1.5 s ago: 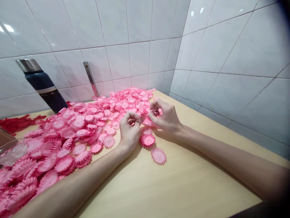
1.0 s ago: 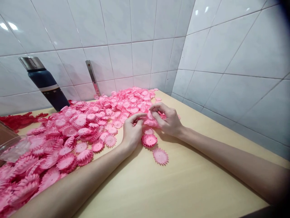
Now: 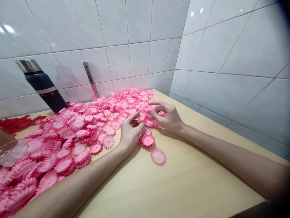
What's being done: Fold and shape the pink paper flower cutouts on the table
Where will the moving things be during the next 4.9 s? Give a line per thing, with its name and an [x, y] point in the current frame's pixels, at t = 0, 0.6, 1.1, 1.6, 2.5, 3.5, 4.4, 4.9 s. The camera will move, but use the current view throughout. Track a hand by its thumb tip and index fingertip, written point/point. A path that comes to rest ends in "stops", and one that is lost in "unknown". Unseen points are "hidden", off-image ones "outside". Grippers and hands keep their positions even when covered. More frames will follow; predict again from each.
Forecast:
left hand: [147, 122]/[140, 111] [146, 115]/[144, 113] [147, 116]/[147, 116] [148, 117]/[147, 117] [147, 117]/[147, 118] [146, 118]/[147, 119] [146, 118]/[142, 116] [144, 117]/[140, 115]
right hand: [149, 112]/[146, 106] [146, 115]/[146, 115] [147, 117]/[146, 120] [147, 119]/[147, 122] [147, 118]/[147, 121] [146, 118]/[147, 121] [146, 119]/[144, 117] [145, 125]/[142, 116]

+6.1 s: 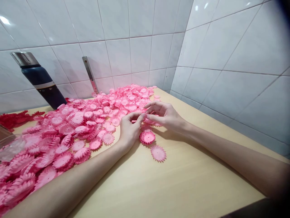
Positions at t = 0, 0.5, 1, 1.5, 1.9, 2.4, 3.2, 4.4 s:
left hand: [147, 114]/[147, 116] [142, 114]/[143, 117] [140, 112]/[141, 116] [143, 114]/[143, 117] [140, 111]/[139, 115] [146, 112]/[146, 113] [140, 110]/[139, 116] [147, 113]/[141, 119]
right hand: [147, 117]/[144, 109] [146, 119]/[145, 110] [150, 116]/[149, 113] [148, 117]/[147, 116] [146, 111]/[148, 107] [146, 113]/[147, 115] [148, 111]/[150, 114] [165, 98]/[168, 104]

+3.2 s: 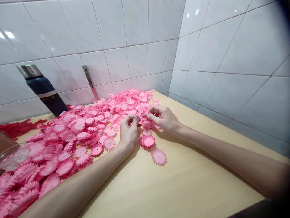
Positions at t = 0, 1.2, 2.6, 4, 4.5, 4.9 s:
layered pink flower cutout: [142, 118] [144, 122] [149, 118] [143, 117] [145, 116] [142, 117]
left hand: [140, 115]/[139, 120] [146, 117]/[140, 123] [151, 121]/[150, 120] [144, 116]/[142, 118] [144, 117]/[142, 124] unknown
right hand: [148, 115]/[149, 118] [163, 102]/[166, 108] [146, 116]/[151, 115] [145, 118]/[147, 116] [147, 113]/[148, 110] [158, 101]/[157, 101]

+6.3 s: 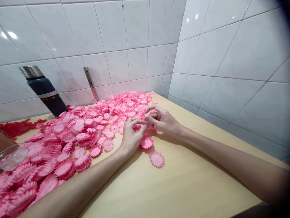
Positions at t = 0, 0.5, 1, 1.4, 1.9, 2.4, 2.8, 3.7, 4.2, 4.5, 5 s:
dark pink cutout stack: [146, 143] [146, 143] [146, 143] [146, 143] [146, 143] [147, 143] [149, 116] [144, 120] [145, 118] [135, 117] [131, 118]
left hand: [147, 123]/[148, 124] [137, 119]/[137, 121] [144, 119]/[142, 123] [140, 119]/[140, 122] [134, 119]/[134, 111] [137, 120]/[134, 109] [142, 119]/[137, 108] [139, 121]/[142, 117] [146, 119]/[143, 116] [137, 115]/[137, 116] [130, 114]/[130, 116]
right hand: [145, 118]/[146, 115] [145, 119]/[146, 113] [145, 122]/[146, 116] [151, 116]/[151, 112] [149, 110]/[149, 105] [145, 141]/[143, 133] [149, 113]/[150, 112] [147, 116]/[145, 116] [149, 113]/[147, 114] [155, 148]/[158, 145] [144, 113]/[145, 112]

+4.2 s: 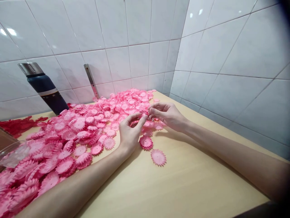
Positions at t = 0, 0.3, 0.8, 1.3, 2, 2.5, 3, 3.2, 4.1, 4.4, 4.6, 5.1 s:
dark pink cutout stack: [146, 116] [137, 115] [133, 116] [131, 117] [137, 120] [139, 119] [139, 118] [138, 117] [140, 118] stops
large dark-edged pink flower cutout: [146, 143] [146, 143] [146, 143] [145, 133] [149, 177] stops
left hand: [148, 117]/[144, 114] [139, 113]/[138, 114] [131, 113]/[131, 114] [129, 112]/[129, 114] [137, 114]/[137, 116] [139, 115]/[139, 117] stops
right hand: [151, 111]/[149, 112] [157, 146]/[160, 144] [146, 111]/[147, 110] [145, 131]/[144, 134] [138, 120]/[138, 114] [142, 120]/[139, 113] [144, 117]/[142, 112] [144, 117]/[142, 113] [145, 118]/[143, 113] [147, 119]/[144, 116] [147, 118]/[145, 116] [143, 119]/[142, 119]

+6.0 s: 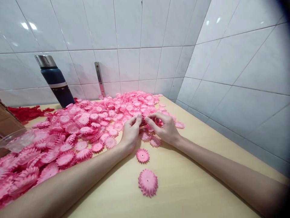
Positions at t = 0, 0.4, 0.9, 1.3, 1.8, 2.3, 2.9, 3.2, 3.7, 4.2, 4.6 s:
left hand: [143, 113]/[146, 121] [146, 119]/[144, 116] [148, 120]/[145, 115] [147, 121]/[148, 117] [148, 121]/[147, 118] [148, 120]/[146, 116] [146, 119]/[144, 114] [146, 120]/[145, 115] [148, 119]/[148, 118] [145, 117]/[149, 120] [144, 113]/[151, 118]
right hand: [147, 119]/[146, 121] [149, 116]/[147, 120] [152, 113]/[153, 122] [153, 114]/[154, 122] [152, 115]/[152, 123] [146, 119]/[145, 120] [147, 118]/[145, 120] [146, 119]/[145, 121] [147, 119]/[144, 121] [146, 121]/[145, 121] [146, 121]/[145, 121]

